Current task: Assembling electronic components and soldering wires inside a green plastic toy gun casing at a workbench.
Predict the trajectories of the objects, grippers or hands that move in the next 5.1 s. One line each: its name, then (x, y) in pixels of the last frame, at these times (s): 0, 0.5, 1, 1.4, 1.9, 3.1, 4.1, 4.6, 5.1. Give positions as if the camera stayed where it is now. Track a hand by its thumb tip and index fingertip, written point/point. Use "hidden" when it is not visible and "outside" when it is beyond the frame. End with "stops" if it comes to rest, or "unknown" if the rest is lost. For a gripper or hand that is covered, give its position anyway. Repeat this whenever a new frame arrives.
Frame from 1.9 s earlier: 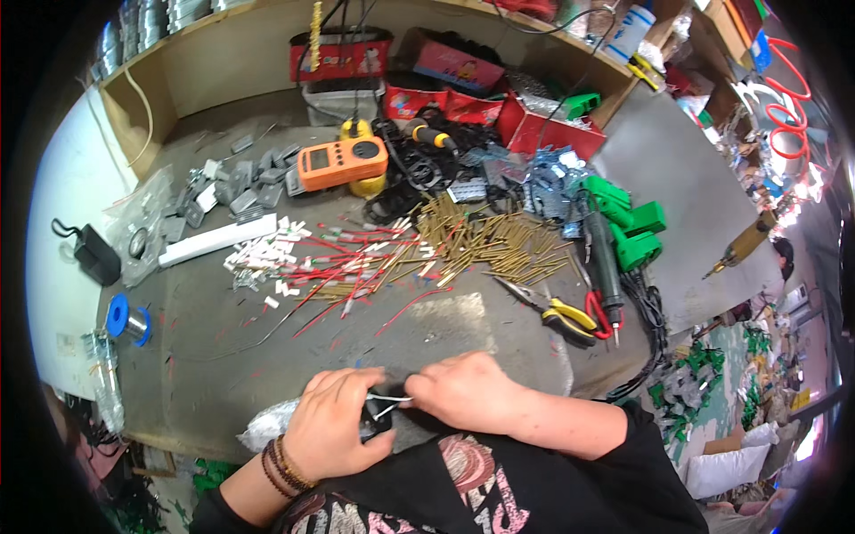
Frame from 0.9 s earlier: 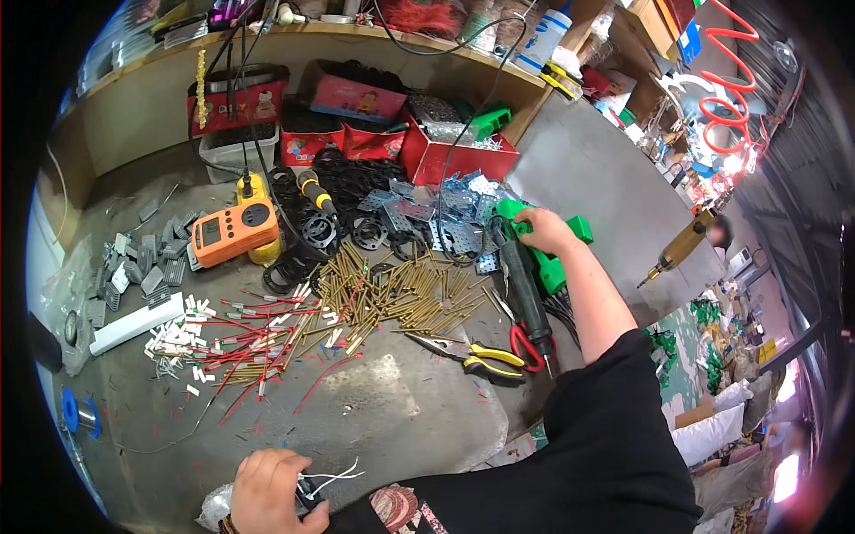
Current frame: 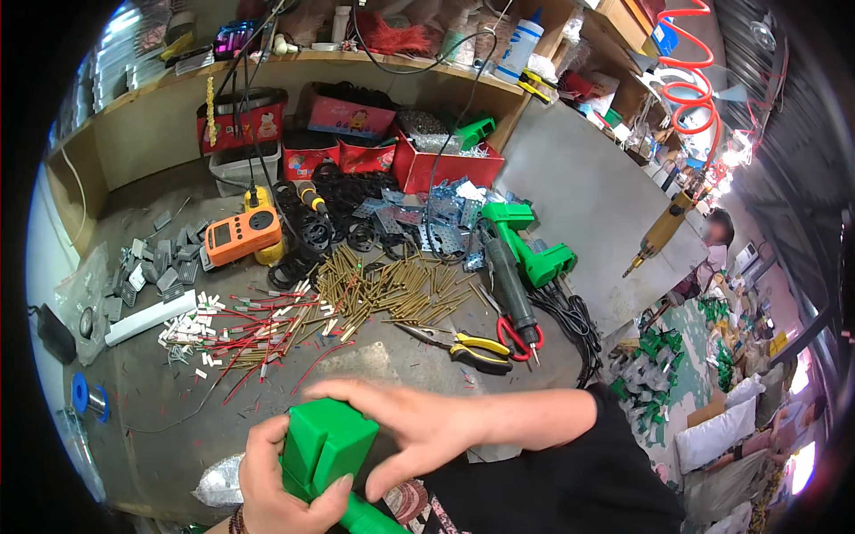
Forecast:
green plastic casing half: (318, 474) (313, 494) (275, 507) (281, 506) (282, 507) (222, 464) (294, 427) (314, 431) (319, 432)
green plastic casing half: (346, 447) (462, 239) (461, 239) (456, 226) (446, 228) stops
bubble-wrapped part with white wires: (230, 481) (230, 481) (230, 481) (230, 481) (230, 481) (230, 481) (242, 475) (249, 473) (251, 473)
left hand: (344, 482)/(309, 430) (331, 526)/(294, 448) outside/(302, 496) outside/(293, 497) (282, 524)/(281, 491) (249, 486)/(219, 450) (308, 498)/(271, 418) (325, 487)/(281, 423) (327, 489)/(282, 420)
right hand: (365, 485)/(316, 403) (467, 240)/(437, 214) (489, 294)/(490, 292) (479, 269)/(486, 256) (474, 282)/(469, 276) (311, 435)/(301, 416) (376, 421)/(326, 417) (375, 436)/(341, 428) (378, 439)/(345, 429)

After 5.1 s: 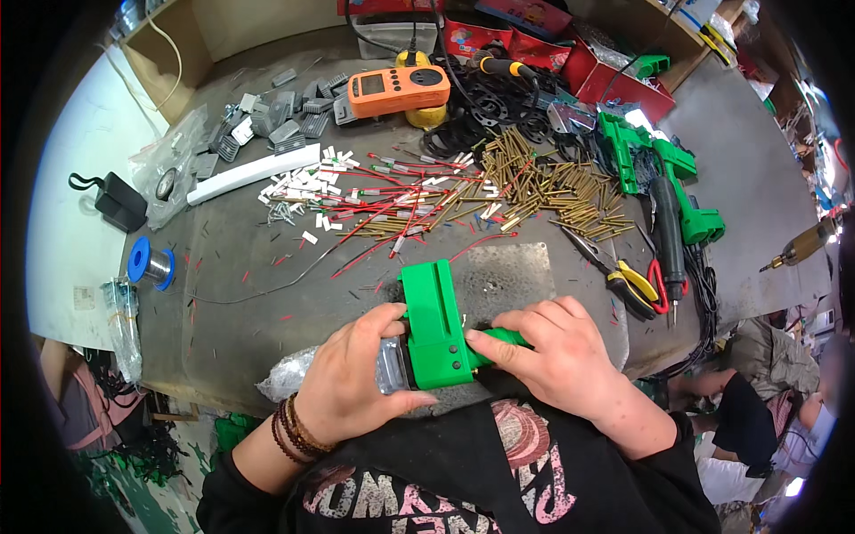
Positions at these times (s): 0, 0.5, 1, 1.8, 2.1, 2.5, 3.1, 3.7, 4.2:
green plastic casing half: (448, 336) (448, 343) (442, 346) (440, 348) (444, 350) (461, 350) (453, 351) stops
bubble-wrapped part with white wires: (337, 371) (308, 367) (304, 372) (305, 371) (306, 372) (311, 372) (302, 373) stops
dark electric screwdriver: (667, 238) (671, 225) (726, 230) (750, 224) (784, 171) (657, 316) (614, 340) stops
left hand: (427, 407)/(402, 313) (470, 389)/(451, 330) (460, 382)/(445, 337) (458, 377)/(449, 333) (457, 377)/(450, 334) (465, 376)/(455, 329) (460, 373)/(451, 328) (454, 373)/(452, 331) (450, 370)/(453, 331)
right hand: (506, 358)/(477, 338) (662, 238)/(686, 219) (739, 223)/(723, 187) (793, 222)/(781, 189) (819, 166)/(808, 152) (703, 304)/(693, 272) (657, 331)/(652, 300) (651, 335)/(644, 305) (660, 359)/(649, 309)

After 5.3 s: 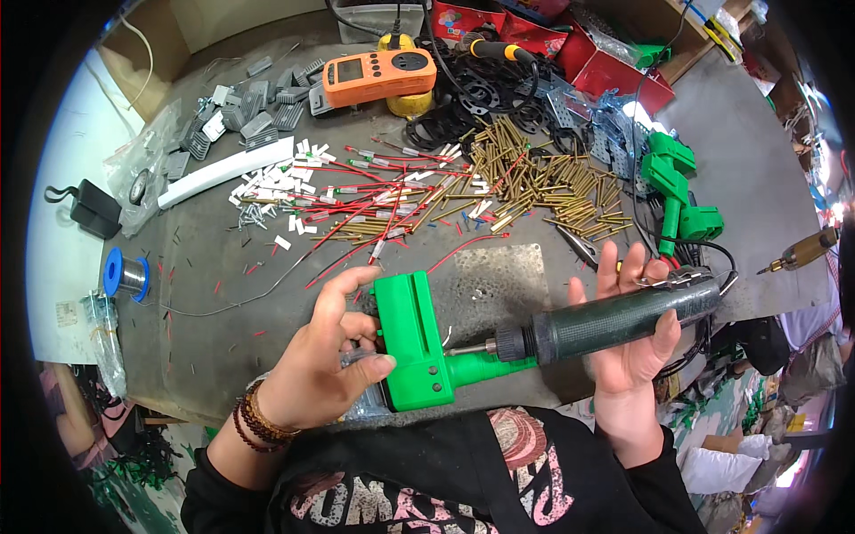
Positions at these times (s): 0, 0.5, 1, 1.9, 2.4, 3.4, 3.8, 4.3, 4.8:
green plastic casing half: (425, 352) (428, 351) (428, 351) (458, 333) (440, 314) (440, 314) (440, 314) (446, 314) (422, 331)
bubble-wrapped part with white wires: (347, 384) (351, 379) (354, 378) (291, 389) (329, 349) (329, 349) (329, 349) (341, 334) (322, 337)
dark electric screwdriver: (608, 320) (605, 316) (606, 314) (689, 321) (640, 206) (654, 236) stops
white strip of green stickers: (226, 168) (226, 168) (226, 168) (226, 168) (224, 178) (337, 348) (324, 253) (181, 194) (181, 194)
left hand: (391, 367)/(368, 272) (395, 393)/(370, 270) (395, 396)/(373, 275) (380, 386)/(380, 364) (183, 194)/(181, 181) (364, 349)/(371, 342) (258, 305)/(279, 279) (393, 371)/(370, 301) (359, 372)/(342, 302)
right hand: (671, 323)/(662, 265) (668, 308)/(656, 260) (671, 307)/(659, 259) (763, 330)/(745, 296) (645, 231)/(666, 204) (404, 353)/(400, 329) (429, 363)/(436, 365) (465, 415)/(454, 412) (493, 325)/(491, 301)

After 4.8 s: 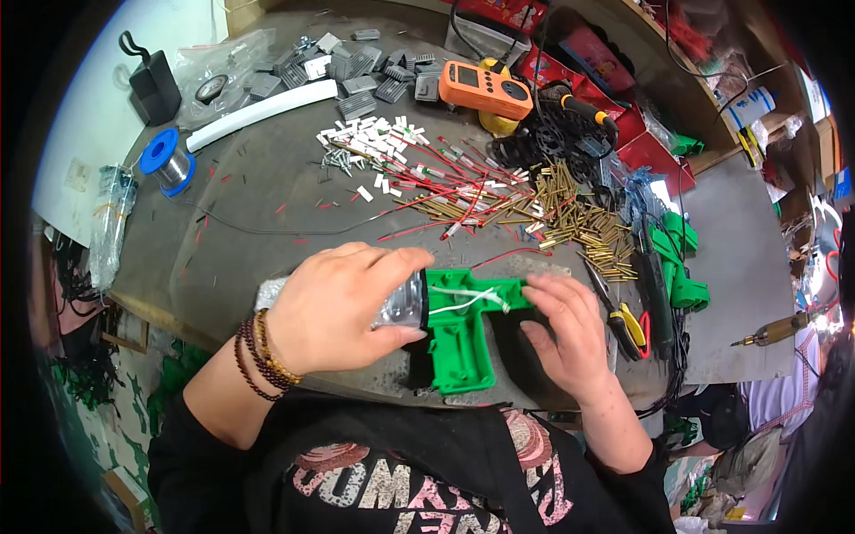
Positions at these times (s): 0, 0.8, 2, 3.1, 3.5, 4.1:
green plastic casing half: (465, 314) (448, 334) stops
bubble-wrapped part with white wires: (350, 300) (329, 308) (319, 307) (318, 308) (315, 305) (312, 303)
red wire with small component: hidden (444, 230) (461, 325) (500, 327) stops
red wire with green indicator light: hidden hidden hidden (441, 182) (445, 177) (506, 96)
left hand: (407, 332)/(418, 262) (434, 326)/(422, 312) (440, 267)/(422, 268) (441, 279)/(424, 274) (443, 278)/(426, 273) (443, 272)/(425, 270)
right hand: (528, 322)/(538, 298) (466, 238)/(462, 227) (476, 327)/(479, 316) (449, 184)/(452, 177) (450, 178)/(458, 169) (505, 83)/(502, 78)

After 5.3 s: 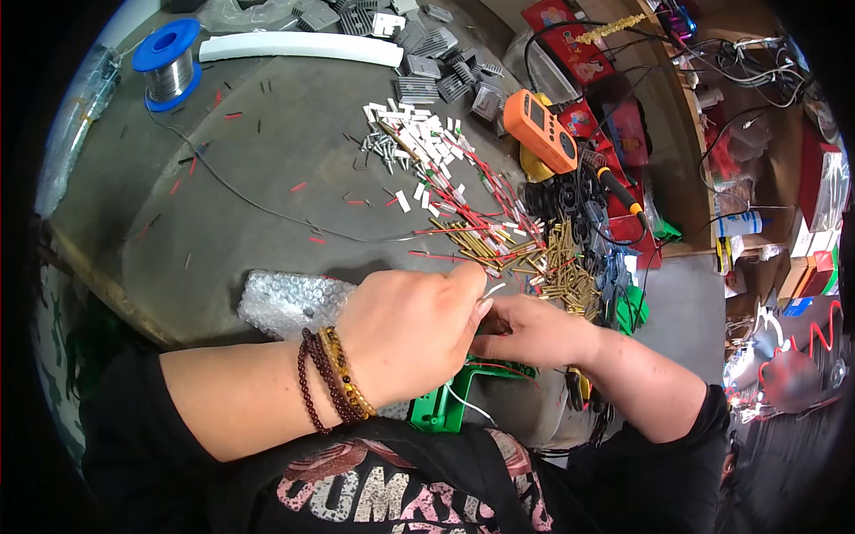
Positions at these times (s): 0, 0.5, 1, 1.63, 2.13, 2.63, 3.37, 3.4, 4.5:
bubble-wrapped part with white wires: (310, 310) (313, 327) (304, 323) (317, 327) (320, 336) stops
red wire with green indicator light: (481, 327) (467, 345) (486, 334) (497, 325) (465, 328) (477, 337) (476, 332) (477, 331) (492, 335)
left hand: (481, 306)/(463, 299) (470, 316)/(456, 309) (460, 342)/(450, 328) (469, 353)/(469, 342) (472, 321)/(455, 320) (464, 343)/(470, 329) (473, 333)/(469, 325) stops
right hand: (465, 349)/(469, 323) (477, 349)/(474, 327) (501, 336)/(500, 329) (523, 324)/(520, 313) (454, 349)/(465, 349) (466, 347)/(461, 338) (469, 351)/(465, 340) (470, 352)/(466, 340) (509, 335)/(527, 321)

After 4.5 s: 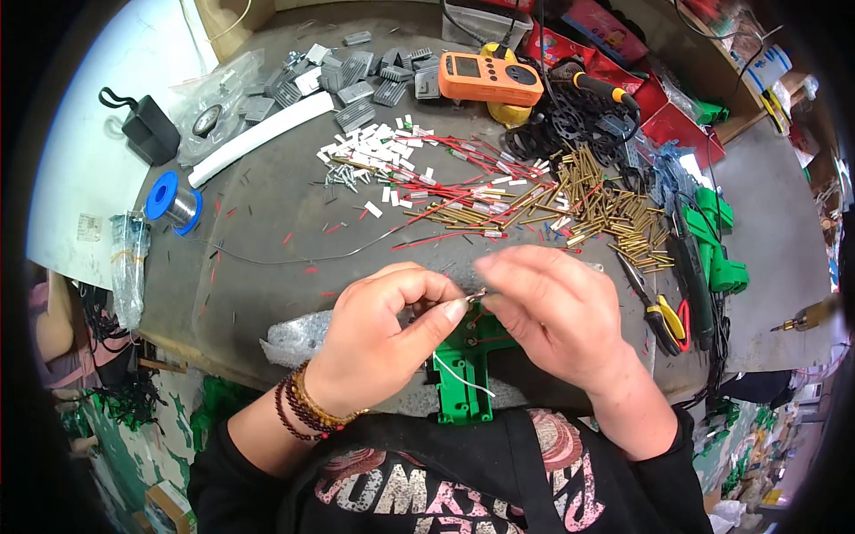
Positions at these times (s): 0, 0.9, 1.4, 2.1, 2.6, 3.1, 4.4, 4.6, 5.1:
red wire with green indicator light: (472, 302) (496, 331) (501, 337) (511, 334) (483, 317) (487, 316) (486, 312) (496, 323) (482, 370)
small white sleeve: hidden hidden hidden hidden (440, 199) (511, 309) (462, 280) (463, 306) (463, 306)
left hand: (453, 307)/(449, 300) (475, 340)/(475, 321) (485, 341)/(465, 334) (497, 334)/(481, 329) (471, 332)/(461, 324) (469, 328)/(458, 320) (435, 295)/(424, 290) (447, 380)/(448, 376) (460, 380)/(465, 371)
right hand: (493, 297)/(497, 276) (511, 339)/(517, 335) (513, 336)/(523, 330) (495, 227)/(511, 231) (445, 208)/(448, 195) (527, 320)/(518, 302) (521, 315)/(519, 303) (542, 335)/(544, 327) (501, 377)/(500, 367)

